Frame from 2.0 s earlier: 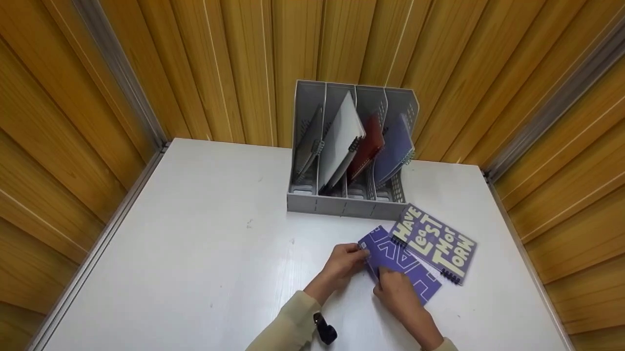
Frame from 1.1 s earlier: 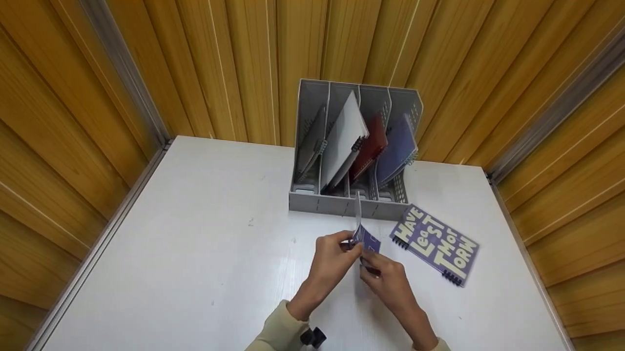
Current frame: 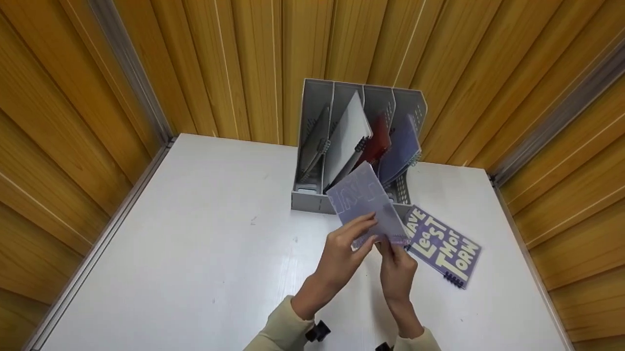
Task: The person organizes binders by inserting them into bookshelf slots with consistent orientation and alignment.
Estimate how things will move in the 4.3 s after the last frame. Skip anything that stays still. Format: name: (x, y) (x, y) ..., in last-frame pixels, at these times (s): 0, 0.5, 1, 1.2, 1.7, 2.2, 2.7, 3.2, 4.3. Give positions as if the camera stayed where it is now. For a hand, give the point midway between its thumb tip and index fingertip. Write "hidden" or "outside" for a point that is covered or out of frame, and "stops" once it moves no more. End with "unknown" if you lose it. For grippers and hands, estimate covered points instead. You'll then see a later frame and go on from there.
purple notebook with outlined lettering: (368, 205) (401, 200) (424, 196) (429, 188) (424, 166) (412, 154) (404, 148) stops
left hand: (381, 232) (310, 189) (301, 185) stops
right hand: (386, 242) (408, 243) (430, 232) (434, 224) (431, 197) (417, 180) (407, 172) (397, 176) (397, 181)

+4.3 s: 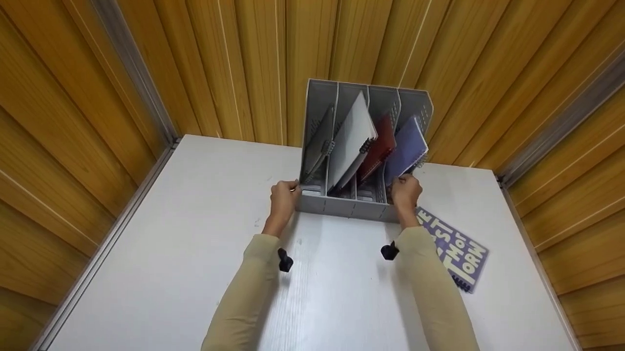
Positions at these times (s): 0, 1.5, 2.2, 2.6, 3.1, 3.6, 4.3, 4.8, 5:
purple notebook with bold yellow lettering: (448, 249) (448, 249) (448, 249) (448, 249) (443, 245) (444, 246) (435, 259) stops
left hand: (304, 186) (305, 187) (305, 186) (304, 188) (311, 214) (354, 235) (379, 258) stops
right hand: (402, 183) (409, 181) (422, 191) (432, 230) (442, 253) (437, 262) (425, 275) (420, 271) (418, 271)

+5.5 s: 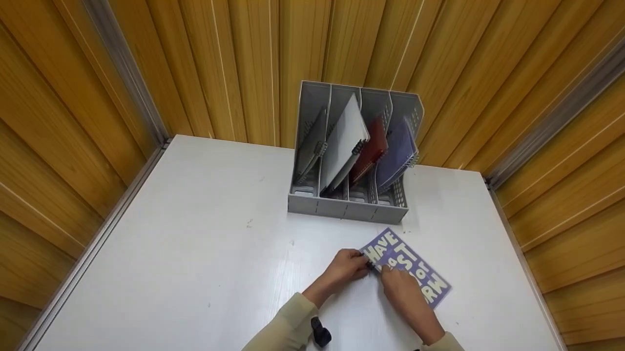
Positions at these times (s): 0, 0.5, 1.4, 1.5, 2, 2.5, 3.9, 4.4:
purple notebook with bold yellow lettering: (406, 268) (388, 267) (348, 242) (341, 229) (342, 212) (338, 205) (397, 157) (377, 151)
left hand: (374, 261) (361, 255) (339, 243) (341, 243) (353, 240) (360, 229) (298, 188) (299, 188)
right hand: (393, 280) (377, 282) (345, 267) (343, 262) (344, 255) (356, 246) (398, 187) (375, 176)

